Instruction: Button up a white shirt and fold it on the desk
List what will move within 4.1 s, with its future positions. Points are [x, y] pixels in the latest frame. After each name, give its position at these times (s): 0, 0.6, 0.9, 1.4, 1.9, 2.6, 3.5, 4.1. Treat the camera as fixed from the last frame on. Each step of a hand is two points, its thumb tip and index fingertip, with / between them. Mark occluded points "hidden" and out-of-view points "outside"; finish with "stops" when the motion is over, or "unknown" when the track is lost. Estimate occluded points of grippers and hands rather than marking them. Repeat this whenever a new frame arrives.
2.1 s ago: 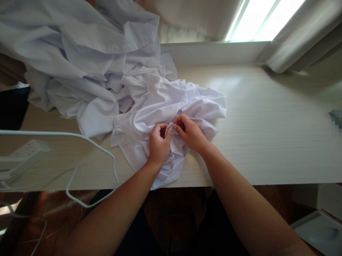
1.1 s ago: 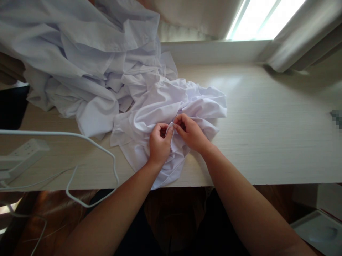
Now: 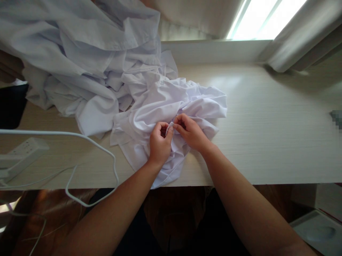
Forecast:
left hand: [173, 127]/[171, 128] [174, 128]/[172, 129] [174, 127]/[172, 129] [174, 127]/[172, 129] [173, 125]/[174, 123] [173, 126]/[175, 126] [174, 125]/[177, 122] [172, 126]/[169, 131]
right hand: [175, 125]/[175, 125] [175, 126]/[175, 126] [175, 126]/[175, 125] [175, 127]/[175, 126] [178, 122]/[178, 123] [177, 123]/[179, 122] [177, 124]/[181, 121] [185, 120]/[193, 118]

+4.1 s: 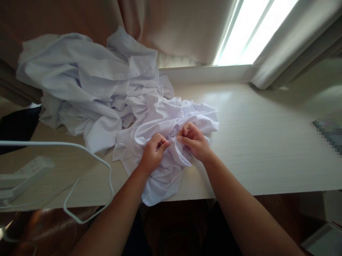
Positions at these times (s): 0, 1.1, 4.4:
white button-up shirt: [166, 137] [210, 216] hidden
left hand: [170, 142]/[167, 147] [198, 248]/[194, 238] unknown
right hand: [180, 138]/[187, 135] [260, 175]/[255, 164] unknown

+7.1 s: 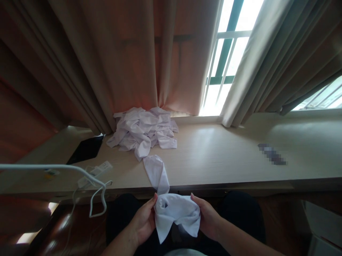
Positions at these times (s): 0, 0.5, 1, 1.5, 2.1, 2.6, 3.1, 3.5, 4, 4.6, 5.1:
white button-up shirt: [176, 212] [174, 208] [181, 199] [181, 199] [181, 198] [181, 198] [183, 214] [183, 221] [184, 231] [186, 222] [187, 195]
left hand: [161, 194]/[165, 199] [160, 193]/[162, 195] [173, 193]/[174, 185] [172, 183]/[174, 179] [178, 183]/[181, 180] [173, 185]/[174, 182] [170, 200]/[176, 201] [173, 205]/[169, 212] [180, 231]/[177, 234] [168, 244]/[170, 240] [162, 178]/[156, 182]
right hand: [191, 195]/[184, 201] [192, 190]/[189, 194] [200, 189]/[200, 176] [200, 197]/[193, 194] [192, 185]/[192, 180] [198, 185]/[193, 188] [203, 198]/[196, 199] [203, 212]/[200, 208] [201, 233]/[194, 224] [204, 213]/[202, 216] [218, 172]/[216, 172]

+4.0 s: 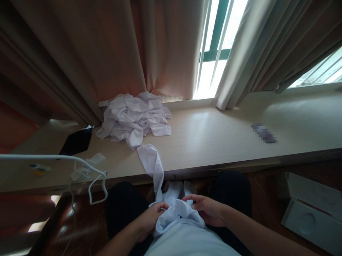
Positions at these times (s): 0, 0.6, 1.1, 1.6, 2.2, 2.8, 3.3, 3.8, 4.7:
white button-up shirt: [176, 211] [179, 203] [177, 180] [170, 176] [182, 177] [186, 161] [198, 145] [193, 140] [192, 141]
left hand: [172, 211]/[171, 214] [163, 223]/[165, 218] [150, 166]/[145, 170] [138, 134]/[133, 141] [138, 155]/[136, 156] [125, 124]/[128, 130] [116, 116]/[122, 126] [166, 116]/[162, 119] [171, 117]/[168, 113]
right hand: [192, 211]/[186, 203] [195, 194]/[193, 196] [209, 155]/[207, 155] [208, 165]/[209, 162] [226, 153]/[230, 154] [253, 113]/[245, 115] [298, 91]/[297, 85] [214, 111]/[219, 114] [198, 122]/[200, 117]

